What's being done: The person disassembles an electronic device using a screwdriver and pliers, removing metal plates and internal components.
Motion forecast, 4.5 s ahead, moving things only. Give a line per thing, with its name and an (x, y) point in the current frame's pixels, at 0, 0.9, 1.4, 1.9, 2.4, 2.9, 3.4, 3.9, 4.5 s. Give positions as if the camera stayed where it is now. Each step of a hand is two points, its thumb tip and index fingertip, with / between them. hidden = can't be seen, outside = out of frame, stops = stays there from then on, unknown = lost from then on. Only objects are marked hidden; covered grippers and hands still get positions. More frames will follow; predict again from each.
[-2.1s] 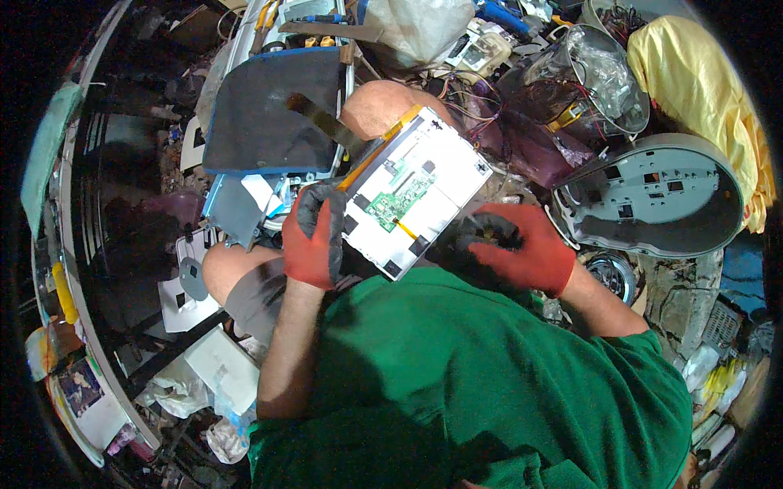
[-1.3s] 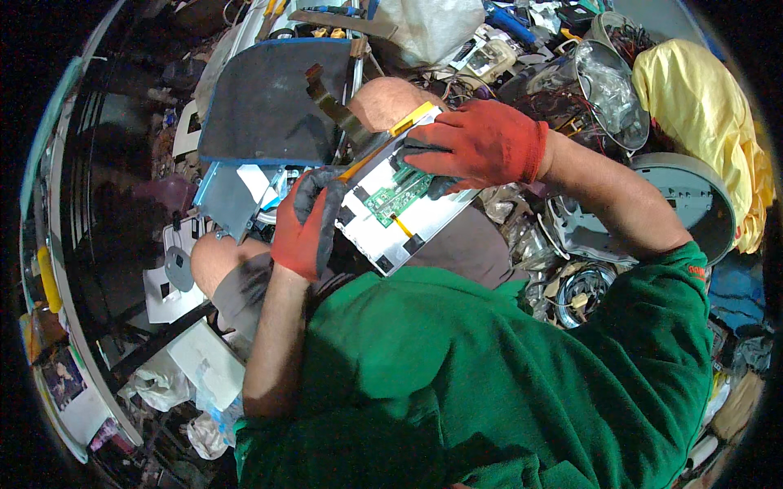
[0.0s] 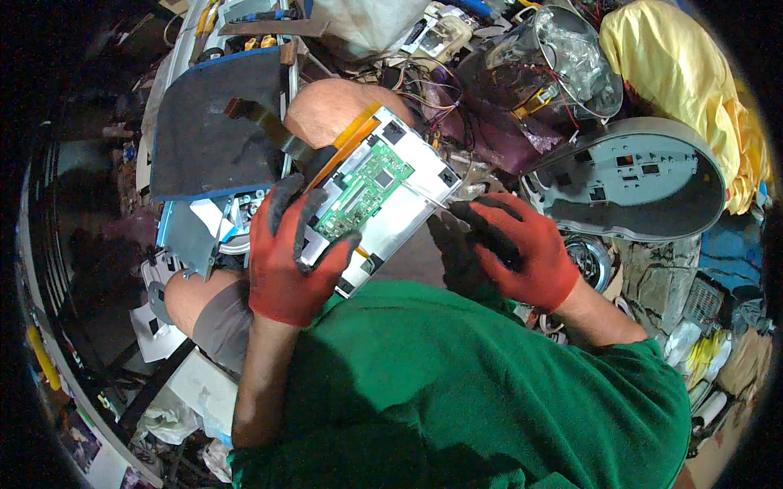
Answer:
metal-backed LCD panel with orange ribbon cable: (377, 196) (374, 191) (378, 191) (378, 191) (370, 185) (380, 192) (374, 196) (347, 204) (343, 205)
green circuit board: (365, 192) (363, 188) (365, 188) (373, 188) (365, 183) (370, 188) (325, 155) (240, 143) (253, 156)
yellow and black screwdriver: (460, 216) (443, 227) (456, 226) (448, 215) (448, 187) (434, 207) (427, 197) (441, 185) hidden
left hand: (333, 238)/(313, 195) (354, 237)/(326, 195) (353, 237)/(323, 194) (355, 241)/(333, 196) (363, 238)/(328, 189) (359, 235)/(321, 184) (303, 200)/(297, 182) (243, 187)/(258, 175) (237, 224)/(226, 199)
right hand: (482, 252)/(473, 206) (459, 265)/(455, 226) (478, 262)/(471, 228) (455, 252)/(450, 211) (470, 228)/(442, 184) (456, 252)/(437, 206) (461, 240)/(432, 189) (438, 213)/(421, 148) (383, 222)/(354, 192)

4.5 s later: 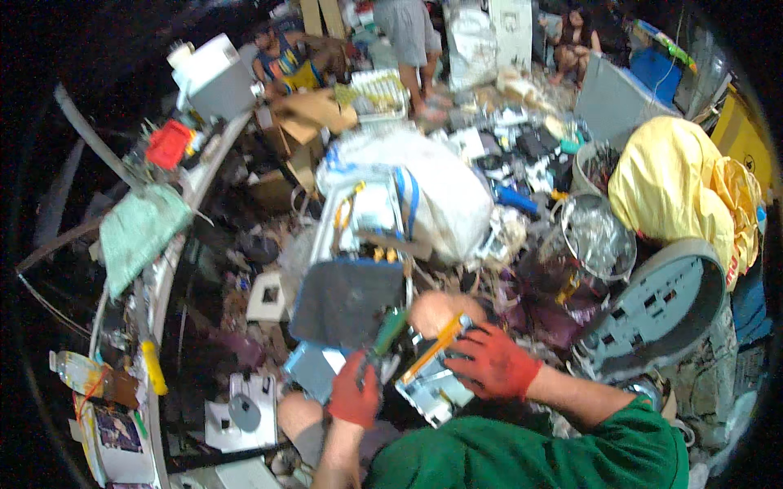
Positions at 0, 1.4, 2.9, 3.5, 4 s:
metal-backed LCD panel with orange ribbon cable: (440, 370) (452, 370) (452, 370) (450, 370) (458, 370)
green circuit board: (388, 333) (470, 63) hidden hidden hidden
yellow and black screwdriver: hidden (468, 363) (468, 363) (470, 364) (514, 334)
left hand: (371, 370)/(364, 354) (375, 410)/(355, 384) (381, 416)/(362, 389) (415, 383)/(397, 355) (418, 362)/(414, 344)
right hand: (465, 381)/(449, 362) (496, 70)/(495, 64) (459, 46)/(459, 47) (492, 381)/(467, 363) (519, 348)/(524, 322)

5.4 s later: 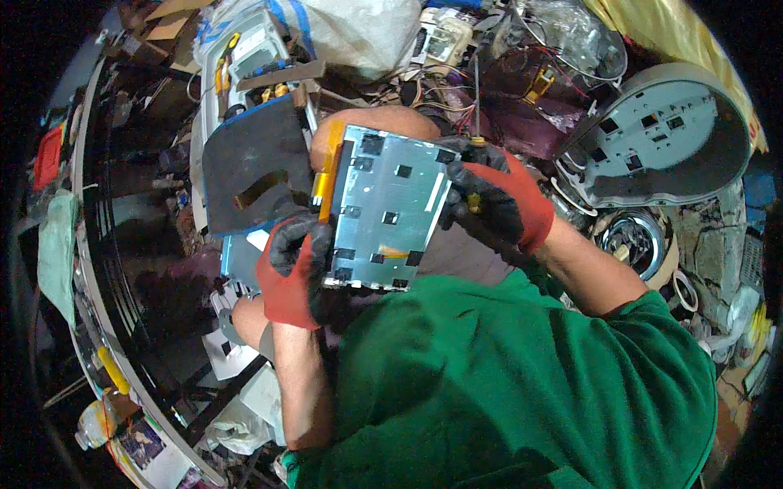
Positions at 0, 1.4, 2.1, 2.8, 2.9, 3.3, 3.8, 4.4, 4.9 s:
metal-backed LCD panel with orange ribbon cable: (384, 208) (383, 207) (380, 207) (337, 213) (338, 203) (356, 198) (366, 202) (369, 199) (388, 199)
yellow and black screwdriver: (476, 153) (461, 151) (461, 148) (401, 149) (406, 147) (428, 129) (442, 125) (448, 141) (464, 157)
left hand: (314, 237)/(305, 221) (319, 231)/(317, 224) (315, 230)/(316, 226) (299, 223)/(299, 216) (304, 226)/(293, 221) (309, 253)/(293, 241) (312, 258)/(301, 241) (322, 253)/(302, 239) (363, 249)/(310, 217)
right hand: (453, 170)/(439, 165) (445, 180)/(433, 157) (446, 179)/(434, 161) (388, 188)/(362, 165) (391, 190)/(370, 164) (419, 159)/(410, 125) (425, 152)/(408, 135) (429, 167)/(417, 150) (447, 177)/(442, 164)

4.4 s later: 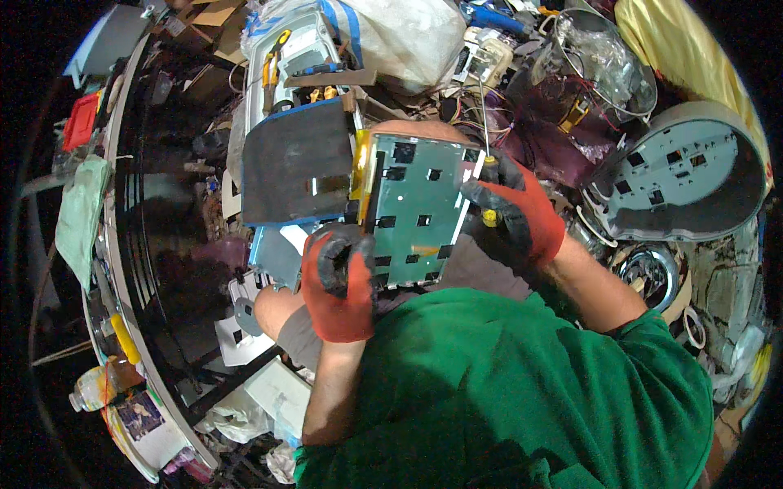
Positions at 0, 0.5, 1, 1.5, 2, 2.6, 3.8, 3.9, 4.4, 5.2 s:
metal-backed LCD panel with orange ribbon cable: (414, 208) (429, 211) (421, 226) (423, 240) (412, 225) (423, 215) (436, 239) (439, 241) (439, 238) (438, 246)
yellow and black screwdriver: (489, 163) (501, 179) (499, 203) (497, 204) (488, 192) (500, 194) (487, 187) (489, 190) (501, 191) (511, 227)
left hand: (361, 254)/(344, 238) (403, 254)/(356, 218) (355, 242)/(312, 216) (367, 244)/(355, 210) (363, 205)/(340, 170) (383, 226)/(366, 217) (392, 241)/(340, 204) (393, 236)/(357, 201) (399, 232)/(382, 211) (390, 237)/(377, 213)
right hand: (471, 185)/(461, 168) (485, 196)/(481, 183) (481, 231)/(476, 194) (482, 233)/(476, 198) (472, 214)/(469, 200) (481, 210)/(478, 198) (482, 211)/(482, 190) (485, 213)/(485, 191) (510, 231)/(502, 175) (539, 271)/(524, 219)

